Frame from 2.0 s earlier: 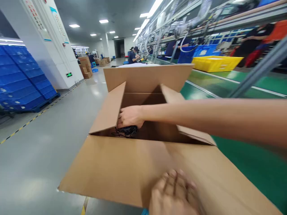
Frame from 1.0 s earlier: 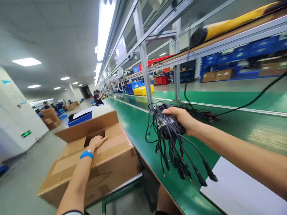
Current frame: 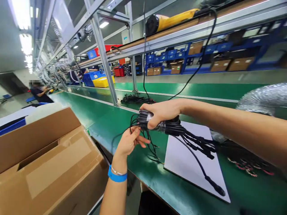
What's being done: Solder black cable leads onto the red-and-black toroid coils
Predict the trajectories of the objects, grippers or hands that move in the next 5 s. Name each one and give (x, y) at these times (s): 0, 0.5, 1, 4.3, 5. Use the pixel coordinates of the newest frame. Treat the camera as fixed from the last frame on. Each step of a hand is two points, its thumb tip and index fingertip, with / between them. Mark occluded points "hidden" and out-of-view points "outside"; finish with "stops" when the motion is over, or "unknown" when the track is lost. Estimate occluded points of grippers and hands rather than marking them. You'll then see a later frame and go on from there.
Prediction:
bundle of black cables: (161, 124) (166, 132) (189, 158) (138, 138) (138, 138)
clear plastic wrap: (157, 123) (161, 130) (190, 158) hidden hidden
left hand: (135, 124)/(138, 126) (146, 139)/(168, 140) (154, 121)/(157, 123) unknown
right hand: (149, 127)/(141, 116) (153, 125)/(156, 124) (177, 138)/(173, 150) unknown

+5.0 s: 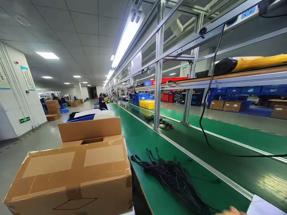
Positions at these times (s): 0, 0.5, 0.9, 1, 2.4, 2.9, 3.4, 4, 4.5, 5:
clear plastic wrap: hidden outside hidden hidden (272, 156) stops
single black cable: hidden hidden hidden hidden (242, 147) (224, 166) outside outside outside outside

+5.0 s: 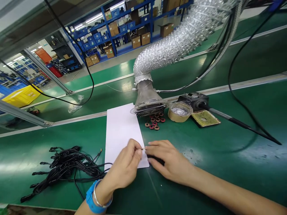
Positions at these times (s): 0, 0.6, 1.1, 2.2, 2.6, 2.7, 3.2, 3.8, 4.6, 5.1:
single black cable: (108, 171) (117, 175) (117, 178) (115, 173) (109, 177) (109, 178) (114, 177) (119, 179) (144, 159) (138, 168)
left hand: (139, 147)/(140, 151) (155, 155)/(155, 159) (155, 155)/(154, 158) (153, 152)/(151, 155) (157, 155)/(152, 162) (157, 158)/(153, 163) (160, 164)/(160, 169) (161, 174)/(163, 165) (159, 159)/(154, 148) (160, 129)/(155, 115)
right hand: (151, 158)/(146, 155) (159, 154)/(157, 158) (157, 154)/(158, 159) (154, 158)/(158, 162) (157, 155)/(158, 159) (157, 155)/(158, 162) (156, 129)/(158, 126) (169, 170)/(162, 167) (174, 141)/(169, 132) (161, 125)/(159, 108)

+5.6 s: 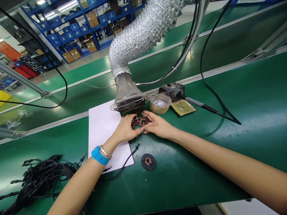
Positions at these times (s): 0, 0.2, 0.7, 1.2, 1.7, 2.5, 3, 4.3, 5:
single black cable: (123, 168) (123, 168) (123, 168) (136, 149) (139, 157) (119, 185) (122, 181) (136, 158) (137, 165)
pile of red-and-black toroid coils: (141, 121) (141, 124) (141, 127) (142, 131) stops
thin solder wire: (97, 87) (97, 87) (97, 87) (97, 87) (97, 87) (96, 88) (90, 79) (93, 111) (92, 116)
left hand: (143, 129)/(139, 115) (142, 130)/(136, 114) (142, 135)/(141, 116) (135, 148)/(133, 137) (140, 158)/(139, 153) (106, 90)/(111, 82) (116, 99)/(121, 104) (146, 158)/(142, 166) (154, 168)/(146, 172)
right hand: (145, 129)/(141, 110) (149, 132)/(143, 113) (152, 131)/(139, 114) (154, 140)/(153, 123) (156, 152)/(152, 148) (148, 162)/(151, 168) (152, 167)/(154, 173) (152, 159)/(155, 164) (153, 165)/(152, 168)

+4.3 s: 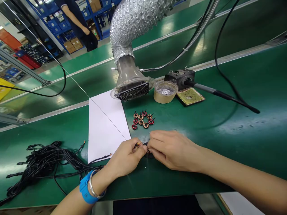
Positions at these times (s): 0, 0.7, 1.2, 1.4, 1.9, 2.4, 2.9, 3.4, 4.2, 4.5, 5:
single black cable: (135, 147) (136, 153) (135, 154) (136, 155) (137, 154) (135, 148) (132, 147) (135, 153) (136, 153) (140, 154) (97, 172)
thin solder wire: (92, 99) (92, 104) (92, 101) (92, 100) (92, 100) (97, 94) (94, 96) (90, 96) (82, 102) (86, 99) (89, 97)
left hand: (145, 146)/(141, 154) (154, 155)/(145, 159) (150, 155)/(147, 161) (151, 156)/(149, 161) (151, 155)/(148, 159) (144, 148)/(143, 152) (139, 153)/(139, 147) (139, 156)/(140, 155) (139, 157)/(138, 161) (140, 154)/(139, 157) (138, 153)/(141, 156)
right hand: (152, 147)/(154, 152) (153, 153)/(152, 156) (157, 153)/(151, 155) (159, 152)/(151, 153) (159, 152)/(155, 156) (153, 147)/(150, 150) (158, 142)/(157, 146) (144, 153)/(138, 154) (146, 150)/(145, 155) (148, 150)/(143, 154) (189, 106)/(191, 103)

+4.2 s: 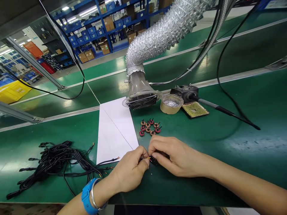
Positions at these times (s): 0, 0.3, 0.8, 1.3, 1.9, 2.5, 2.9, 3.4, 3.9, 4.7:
single black cable: (143, 158) (148, 159) (106, 171) (101, 169) (104, 168) stops
thin solder wire: (101, 106) (104, 104) (105, 103) (103, 105) (109, 102) (109, 102) (112, 100) (112, 102) stops
soldering iron: (217, 107) (217, 107) (217, 107) (220, 103) (182, 161) (168, 167) (168, 162) (212, 169) (209, 169) (203, 171)
left hand: (148, 160)/(147, 165) (148, 158)/(147, 161) (146, 158)/(148, 160) (150, 159)/(149, 160) (152, 158)/(150, 162) (151, 162)/(147, 164) (149, 155)/(147, 159) (149, 153)/(148, 156) stops
right hand: (155, 153)/(154, 159) (156, 155)/(152, 158) (195, 117)/(197, 115) (197, 96)/(199, 95) (166, 156)/(161, 152) (160, 161)/(148, 159) (162, 157)/(147, 149) (193, 165)/(187, 157) (187, 162)/(182, 158) (184, 167)/(179, 161)

